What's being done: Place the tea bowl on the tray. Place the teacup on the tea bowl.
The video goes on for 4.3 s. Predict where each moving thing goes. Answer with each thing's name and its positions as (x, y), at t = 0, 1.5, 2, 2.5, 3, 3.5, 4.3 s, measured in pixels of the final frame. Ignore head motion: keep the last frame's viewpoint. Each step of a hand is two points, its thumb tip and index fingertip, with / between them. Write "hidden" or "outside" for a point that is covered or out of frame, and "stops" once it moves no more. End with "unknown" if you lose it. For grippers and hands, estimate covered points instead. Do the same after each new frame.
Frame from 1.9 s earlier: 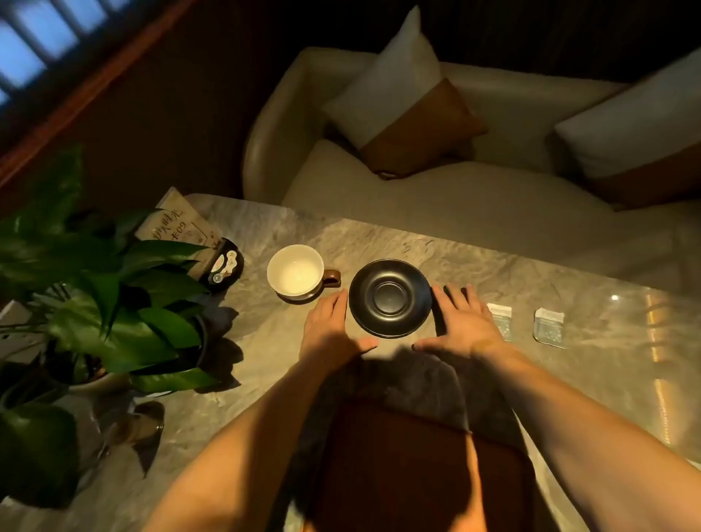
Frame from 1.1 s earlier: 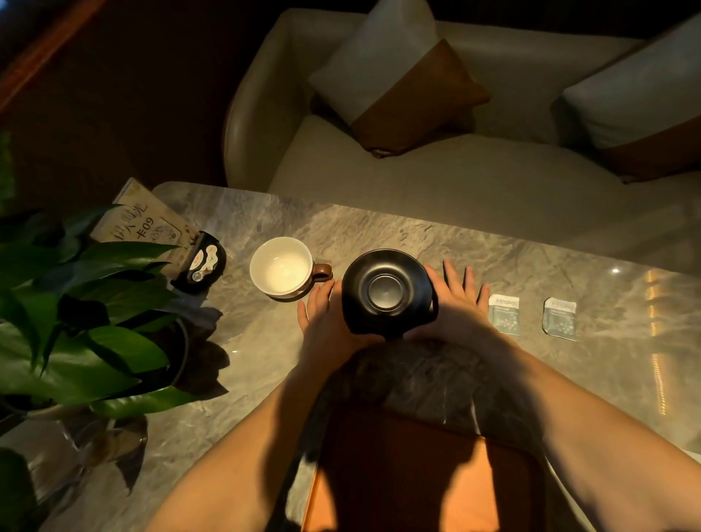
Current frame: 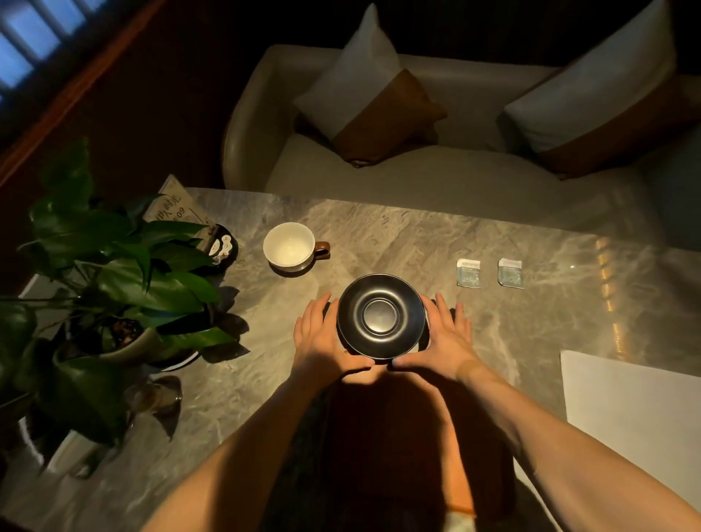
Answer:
black saucer (tea bowl): (381, 316) (374, 414) stops
left hand: (377, 362)/(339, 302) (369, 468)/(334, 389) (355, 469)/(326, 384) (355, 468)/(326, 385) (329, 411)/(316, 380) (310, 323)/(297, 319) (287, 274)/(259, 233)
right hand: (390, 365)/(421, 293) (374, 474)/(425, 400) (371, 476)/(420, 399) (371, 479)/(420, 400) (418, 409)/(429, 391) (388, 329)/(395, 326) (333, 260)/(335, 239)

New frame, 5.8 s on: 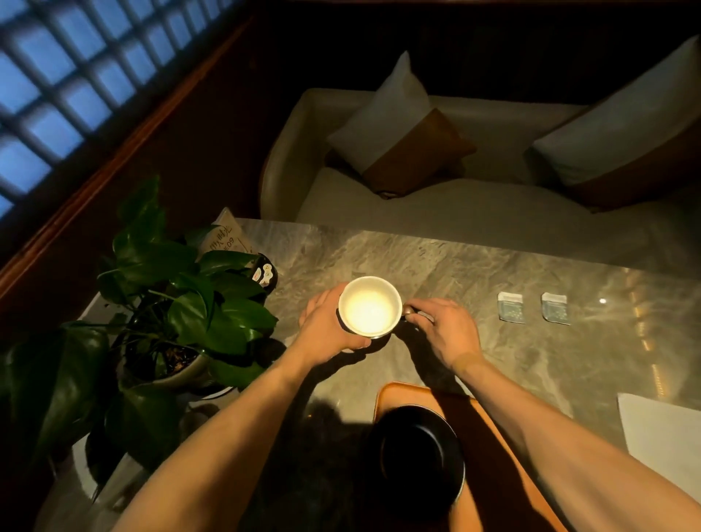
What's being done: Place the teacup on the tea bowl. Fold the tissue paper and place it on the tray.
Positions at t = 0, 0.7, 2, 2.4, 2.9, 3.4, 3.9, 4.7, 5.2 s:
teacup with white interior and brown handle: (370, 307) (415, 419) (419, 460) (419, 463) (420, 461) (418, 461) (423, 467) stops
left hand: (373, 343)/(356, 288) (410, 466)/(398, 383) (412, 507)/(402, 423) (414, 510)/(404, 424) (414, 505)/(404, 423) (415, 507)/(404, 424) (421, 494)/(412, 431) outside outside
right hand: (413, 317)/(408, 306) (462, 438)/(458, 417) (463, 478)/(458, 460) (465, 480)/(461, 458) (467, 481)/(464, 457) (468, 478)/(463, 453) (498, 508)/(501, 482) outside outside

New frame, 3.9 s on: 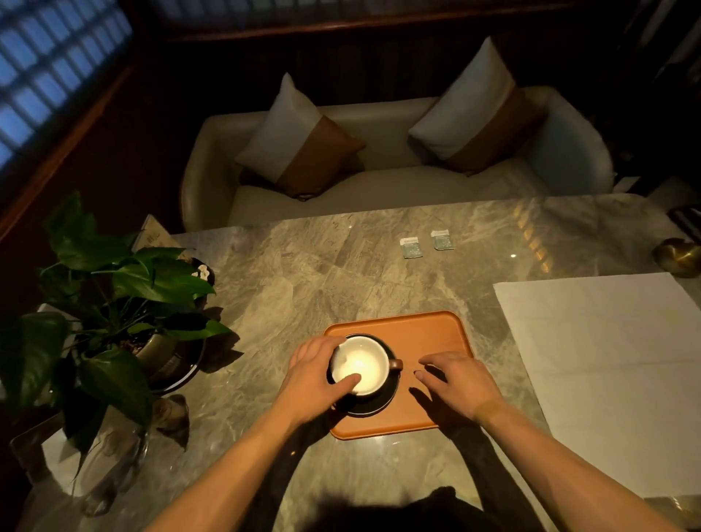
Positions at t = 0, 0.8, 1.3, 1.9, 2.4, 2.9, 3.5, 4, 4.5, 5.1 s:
white tissue paper napkin: (616, 376) (616, 376) (616, 376) (616, 376) (616, 376) (616, 388) (621, 391) (626, 388) (636, 378) (627, 357)
left hand: (357, 375)/(344, 339) (525, 385)/(502, 370) (558, 431)/(534, 414) (630, 486)/(601, 447) outside/(607, 482) outside/(624, 514) outside/(639, 530) (642, 507)/(625, 499) (602, 440)/(610, 442) (571, 349)/(573, 351)
right hand: (415, 370)/(418, 358) (597, 381)/(580, 371) (647, 430)/(628, 420) outside outside outside outside outside outside outside

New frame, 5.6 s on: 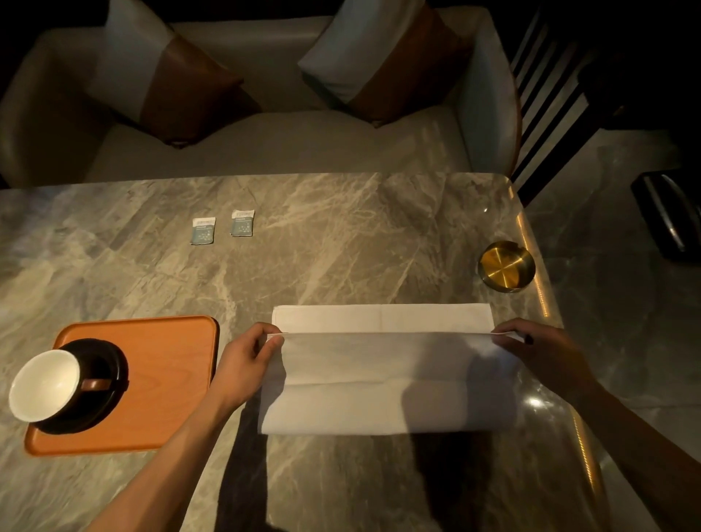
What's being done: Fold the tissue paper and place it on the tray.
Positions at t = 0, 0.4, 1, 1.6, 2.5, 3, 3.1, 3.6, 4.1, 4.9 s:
white tissue paper napkin: (387, 371) (386, 364) (386, 360) stops
left hand: (279, 334)/(281, 338) (283, 313)/(288, 316) (283, 309)/(286, 308) (272, 311)/(279, 307) (373, 374)/(371, 348) (344, 385)/(335, 350) (328, 384)/(318, 350) (284, 377)/(268, 346) (290, 369)/(264, 362) (278, 347)/(275, 350)
right hand: (498, 338)/(492, 339) (481, 310)/(478, 312) (475, 303)/(477, 301) (471, 298)/(480, 300) (386, 388)/(391, 356) (421, 381)/(431, 344) (444, 375)/(457, 342) (469, 375)/(487, 346) (482, 423)/(509, 360) (481, 433)/(506, 359)

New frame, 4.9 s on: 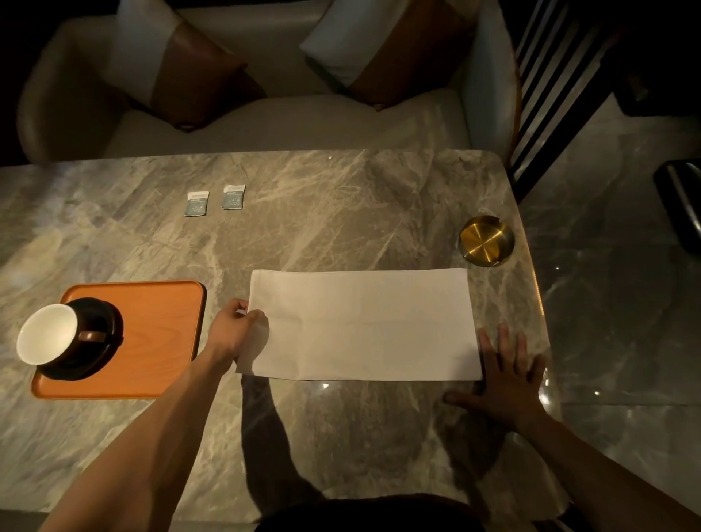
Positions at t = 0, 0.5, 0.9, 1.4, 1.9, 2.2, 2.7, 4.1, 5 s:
white tissue paper napkin: (361, 324) (381, 323) (427, 321) (432, 321) (418, 319) stops
left hand: (257, 309)/(255, 312) (300, 294)/(298, 295) (380, 290)/(373, 290) (441, 294)/(433, 293) (466, 312)/(460, 310) (471, 319)/(464, 315) (481, 333)/(467, 322) (406, 330)/(398, 303) (403, 302)/(385, 270)
right hand: (445, 396)/(479, 330) (445, 400)/(479, 331) (448, 396)/(486, 329) (465, 403)/(497, 339) (465, 399)/(498, 338) (463, 399)/(495, 340) (464, 400)/(500, 337) (416, 330)/(422, 301) (420, 298)/(435, 271)

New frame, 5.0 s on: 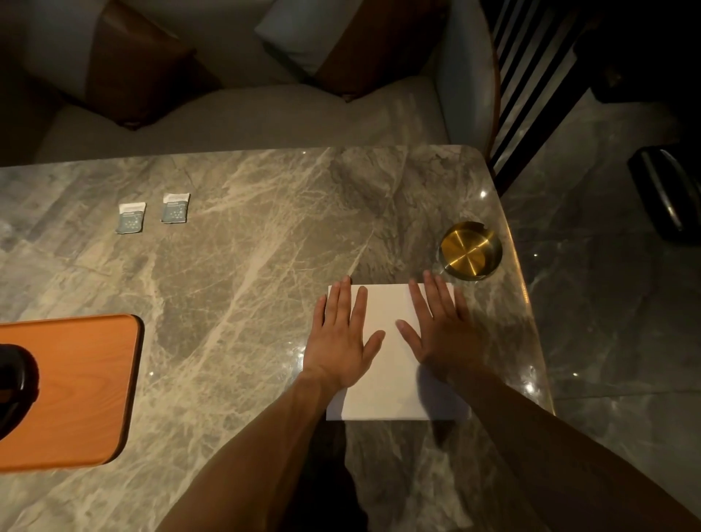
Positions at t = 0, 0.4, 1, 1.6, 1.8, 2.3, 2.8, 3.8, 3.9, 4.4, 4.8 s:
white tissue paper napkin: (393, 351) (393, 351) (390, 356) (388, 361) (387, 366) (387, 391) (385, 387) stops
left hand: (379, 328)/(357, 289) (348, 309)/(352, 276) (346, 301)/(348, 295) (326, 304)/(332, 301) (318, 311)/(325, 308) (319, 371)/(317, 359) (320, 398)/(315, 382) (325, 412)/(323, 404) (326, 411)/(323, 404) (362, 387)/(358, 367) (377, 382)/(369, 344)
right hand: (398, 321)/(414, 287) (413, 314)/(417, 279) (412, 317)/(415, 281) (441, 304)/(423, 300) (440, 315)/(429, 315) (445, 372)/(436, 369) (432, 407)/(428, 389) (433, 424)/(435, 408) (436, 427)/(441, 417) (401, 389)/(402, 361) (385, 387)/(389, 351)

